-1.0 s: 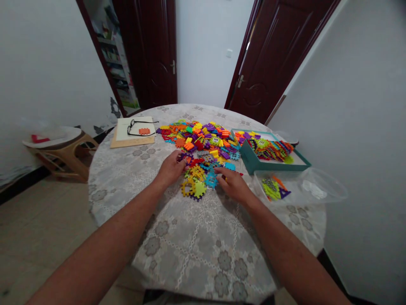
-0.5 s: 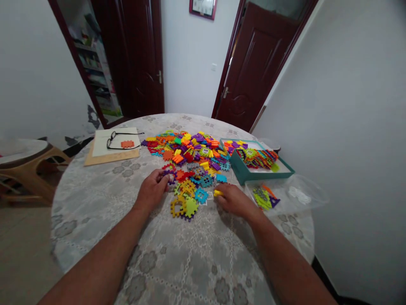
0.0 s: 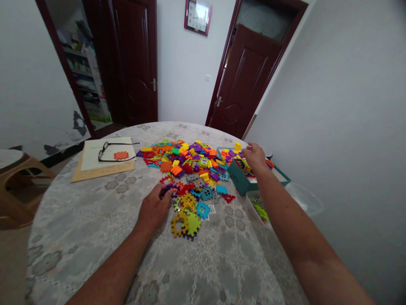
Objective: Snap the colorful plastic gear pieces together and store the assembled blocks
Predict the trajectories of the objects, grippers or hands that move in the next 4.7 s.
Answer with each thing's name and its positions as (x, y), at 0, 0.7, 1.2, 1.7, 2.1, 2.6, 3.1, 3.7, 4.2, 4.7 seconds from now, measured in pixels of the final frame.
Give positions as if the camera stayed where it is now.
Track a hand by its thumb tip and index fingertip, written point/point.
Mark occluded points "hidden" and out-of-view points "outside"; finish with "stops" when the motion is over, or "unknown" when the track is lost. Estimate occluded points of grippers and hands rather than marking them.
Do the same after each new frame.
lime green gear stack: (193, 223) (193, 223) (195, 217) (217, 190) (214, 195) (197, 211) (186, 224) (183, 233) (183, 231) (184, 222)
yellow open gear frame: (180, 225) (180, 225) (181, 221) (208, 192) (210, 205) hidden hidden hidden hidden hidden
blue gear piece: (203, 209) (201, 210) (206, 208) (211, 207) hidden hidden hidden hidden hidden hidden
left hand: (173, 191)/(172, 191) (170, 190)/(171, 189) (173, 191)/(173, 189) (177, 193)/(176, 190) (181, 195)/(178, 193) (183, 200)/(182, 198) (180, 227)/(184, 219) (179, 238)/(182, 231) (179, 236)/(183, 230) (179, 228)/(183, 217)
right hand: (243, 149)/(245, 143) (206, 206)/(202, 201) (190, 228)/(191, 207) (216, 198)/(218, 184) (215, 202)/(215, 186) (200, 219)/(196, 201) (189, 233)/(186, 216) (191, 223)/(187, 209) (192, 223)/(189, 209) (193, 224)/(190, 209)

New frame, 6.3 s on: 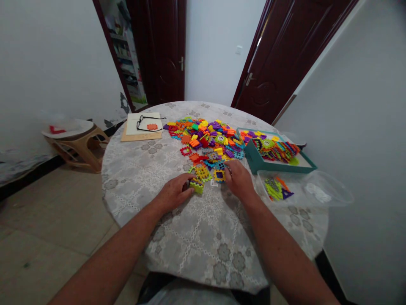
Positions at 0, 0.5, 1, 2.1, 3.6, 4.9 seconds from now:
lime green gear stack: (197, 187) (198, 189) (197, 186) (196, 185) (197, 184) (269, 148)
yellow open gear frame: (219, 175) (216, 175) (199, 181) (197, 181) (197, 182) hidden
left hand: (192, 190)/(197, 180) (195, 193)/(199, 187) (192, 189)/(194, 179) (193, 190)/(197, 176) (195, 189)/(197, 174) (192, 181)/(192, 180)
right hand: (225, 169)/(221, 164) (221, 174)/(219, 170) (206, 188)/(203, 187) (211, 178)/(207, 174) (205, 183)/(199, 182) (270, 155)/(273, 150)

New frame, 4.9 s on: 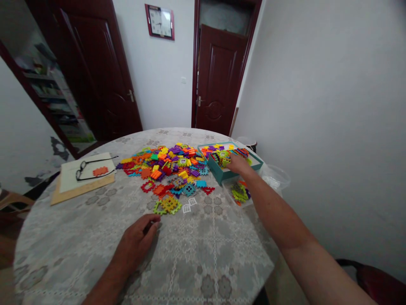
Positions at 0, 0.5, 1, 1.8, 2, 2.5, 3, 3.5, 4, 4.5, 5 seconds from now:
yellow and green gear stack: (168, 204) (168, 204) (168, 204) (166, 209) (165, 209) (169, 206) (163, 213) (163, 215) (167, 213) (163, 217) (167, 217)
left hand: (159, 222)/(160, 219) (159, 223)/(162, 221) (159, 223)/(162, 222) (158, 220)/(160, 202) (160, 218)/(163, 208) (156, 214)/(160, 212) (156, 217)/(160, 221) (155, 221)/(161, 216) (155, 225)/(161, 219) (157, 222)/(161, 217) (163, 223)/(165, 218)
right hand: (228, 165)/(230, 160) (226, 171)/(227, 167) (232, 164)/(228, 165) (173, 219)/(171, 204) (170, 216)/(170, 206) (179, 201)/(177, 201) (169, 213)/(163, 202) (172, 211)/(167, 204) (176, 218)/(175, 206) (177, 211)/(167, 206) (188, 194)/(186, 184)

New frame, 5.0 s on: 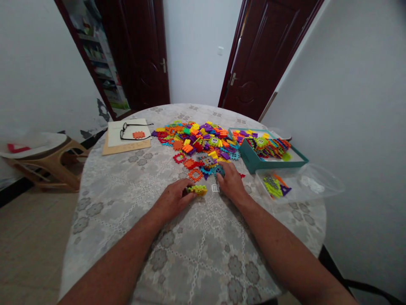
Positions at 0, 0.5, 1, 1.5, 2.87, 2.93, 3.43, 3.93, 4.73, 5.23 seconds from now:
yellow and green gear stack: (198, 190) (196, 188) (197, 191) (197, 191) (265, 146) (265, 146) (260, 146) (261, 145) hidden hidden
teal perforated gear: (218, 170) (197, 184) (198, 187) (198, 186) hidden hidden hidden hidden hidden hidden
left hand: (195, 194)/(196, 189) (192, 193)/(196, 182) (195, 194)/(195, 186) (195, 195)/(197, 188) (193, 192)/(195, 186) (193, 192)/(195, 186) (193, 192)/(195, 187) (191, 192)/(195, 187) (189, 190)/(193, 185) (189, 189)/(193, 181)
right hand: (218, 173)/(217, 163) (206, 188)/(194, 181) (227, 171)/(227, 163) (231, 163)/(228, 162) (272, 151)/(276, 146) unknown

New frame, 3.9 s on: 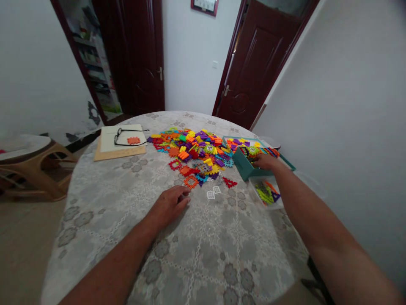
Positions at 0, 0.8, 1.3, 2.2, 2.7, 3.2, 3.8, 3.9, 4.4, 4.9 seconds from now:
yellow, gray and green gear stack: hidden hidden (198, 185) (195, 195) (194, 195) (187, 192) stops
left hand: (187, 199)/(191, 194) (185, 197)/(189, 192) (186, 196)/(190, 188) (191, 196)/(190, 198) (191, 198)/(191, 199) (187, 187)/(185, 195) (186, 189)/(186, 194) (185, 188)/(186, 194) (182, 185)/(182, 191) (187, 189)/(185, 196)
right hand: (252, 165)/(254, 165) (211, 178)/(204, 168) (209, 181)/(207, 178) (196, 199)/(197, 200) (197, 195)/(190, 187) (206, 184)/(206, 182) (218, 171)/(216, 170) (218, 172)/(214, 172) (204, 187)/(200, 180) (199, 191)/(197, 179)

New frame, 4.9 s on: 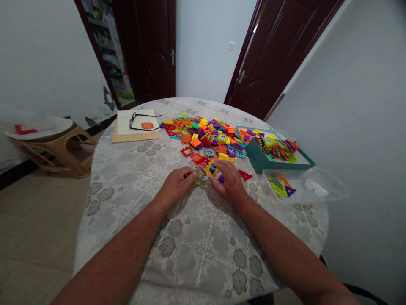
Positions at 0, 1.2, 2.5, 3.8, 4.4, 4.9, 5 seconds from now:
solid yellow gear: (227, 168) (227, 168) (207, 175) (205, 178) stops
purple gear piece: hidden hidden (236, 163) (241, 159) (224, 164) (205, 175) (206, 175)
left hand: (199, 174)/(198, 181) (198, 178)/(201, 176) (199, 185)/(202, 181) (202, 186)/(203, 181) (200, 186)/(204, 182) (198, 186)/(205, 176) (198, 186)/(206, 178)
right hand: (211, 178)/(210, 166) (209, 177)/(207, 174) (215, 178)/(207, 172) (241, 165)/(240, 149) (225, 169)/(220, 156) (212, 180)/(203, 173) (212, 181)/(202, 174)

